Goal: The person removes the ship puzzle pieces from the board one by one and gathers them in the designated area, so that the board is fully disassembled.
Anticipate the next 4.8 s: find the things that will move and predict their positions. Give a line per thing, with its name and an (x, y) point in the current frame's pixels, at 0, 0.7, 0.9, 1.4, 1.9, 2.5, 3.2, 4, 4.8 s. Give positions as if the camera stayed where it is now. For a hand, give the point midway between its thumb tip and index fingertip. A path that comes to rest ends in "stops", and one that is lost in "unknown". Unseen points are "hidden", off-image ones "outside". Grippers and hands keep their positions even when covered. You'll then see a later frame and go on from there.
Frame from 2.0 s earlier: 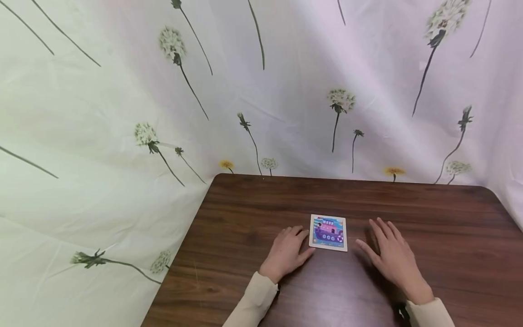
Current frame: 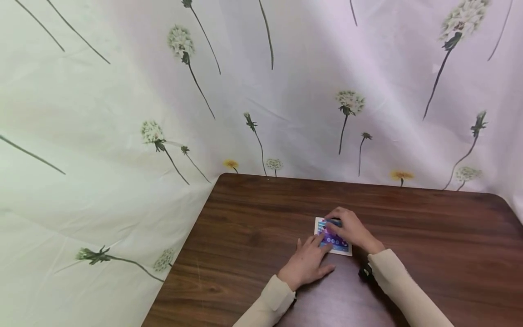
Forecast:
teal-striped corner puzzle piece: (322, 225) (322, 225) (322, 225) (326, 226) (326, 226) (327, 228) (331, 222) (370, 223) (373, 225)
right hand: (316, 222) (314, 224) (315, 223) (317, 225) (317, 225) (319, 226) (323, 219) (358, 222) (362, 224)

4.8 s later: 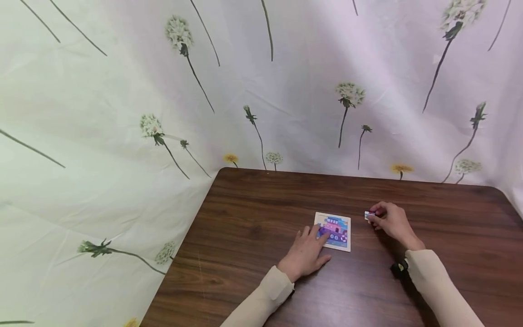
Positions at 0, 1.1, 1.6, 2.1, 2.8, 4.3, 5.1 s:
blue puzzle piece with ship cabin windows: (333, 221) (333, 221) (333, 221) (331, 219) (333, 219) (338, 214) (363, 211)
right hand: (359, 215) (328, 217) (324, 220) (324, 219) (324, 220) (328, 218) (355, 209)

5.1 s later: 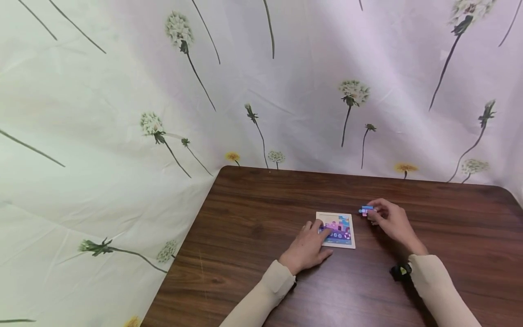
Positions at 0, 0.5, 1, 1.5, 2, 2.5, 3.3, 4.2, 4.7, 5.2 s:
blue puzzle piece with ship cabin windows: (366, 211) (384, 213) (389, 216) stops
right hand: (358, 209) (373, 211) (377, 214) (376, 215) (377, 216) (367, 211) (336, 215) (330, 222) stops

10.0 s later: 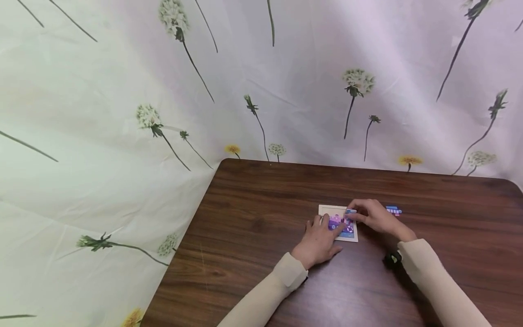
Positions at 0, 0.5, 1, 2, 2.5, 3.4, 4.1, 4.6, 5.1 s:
light-blue sky corner puzzle piece: (351, 213) (368, 206) (396, 205) (411, 212) (411, 212) hidden (411, 213) stops
left hand: (333, 236) (334, 235) (335, 235) (331, 232) (329, 239) (332, 250) stops
right hand: (336, 215) (355, 205) (384, 202) (401, 208) (401, 209) (367, 198) (323, 212) (320, 217) (319, 217)

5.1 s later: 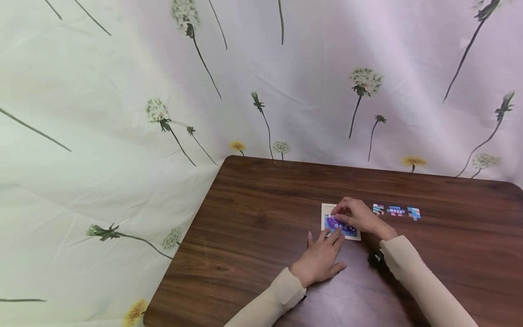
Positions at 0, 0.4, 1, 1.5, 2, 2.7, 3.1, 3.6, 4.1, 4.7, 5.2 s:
purple ship bow puzzle piece: (330, 220) (330, 220) (330, 219) (331, 220) (334, 217) (353, 210) (368, 211) (374, 220) stops
right hand: (323, 215) (324, 215) (324, 215) (322, 216) (325, 213) (345, 207) (360, 208) (365, 215) (368, 221) (367, 222) (363, 218)

